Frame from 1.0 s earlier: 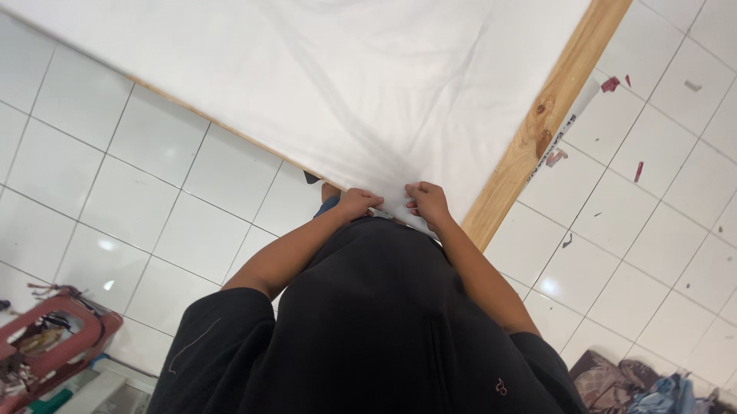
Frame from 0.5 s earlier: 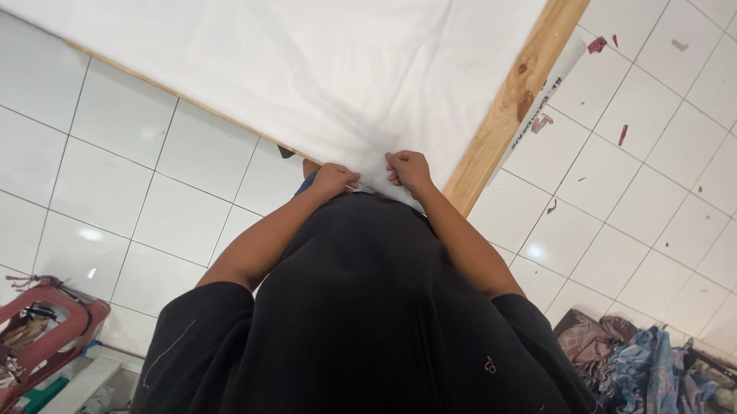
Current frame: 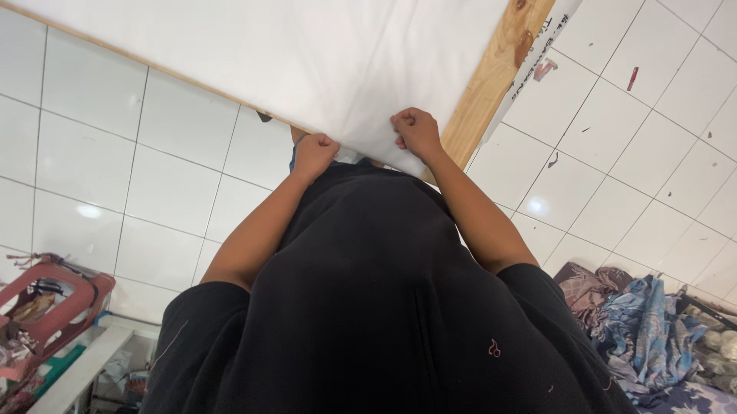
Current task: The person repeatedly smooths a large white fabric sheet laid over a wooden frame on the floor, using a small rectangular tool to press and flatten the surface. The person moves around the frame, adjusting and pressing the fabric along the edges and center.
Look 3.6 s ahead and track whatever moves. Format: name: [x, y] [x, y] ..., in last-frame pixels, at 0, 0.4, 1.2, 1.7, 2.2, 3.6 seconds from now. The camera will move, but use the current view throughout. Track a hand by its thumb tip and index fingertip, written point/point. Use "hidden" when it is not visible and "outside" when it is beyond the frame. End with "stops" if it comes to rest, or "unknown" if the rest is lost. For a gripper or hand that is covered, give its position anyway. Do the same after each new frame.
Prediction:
large white fabric sheet: [311, 52] [316, 69] outside outside outside outside
left hand: [337, 146]/[335, 151] [336, 150]/[334, 154] [344, 151]/[347, 156] [349, 142]/[350, 149] [349, 154]/[335, 158] [198, 59]/[173, 12]
right hand: [393, 118]/[394, 123] [389, 124]/[393, 119] [373, 148]/[376, 115] [438, 143]/[437, 136] [673, 243]/[688, 250] [327, 126]/[361, 107]

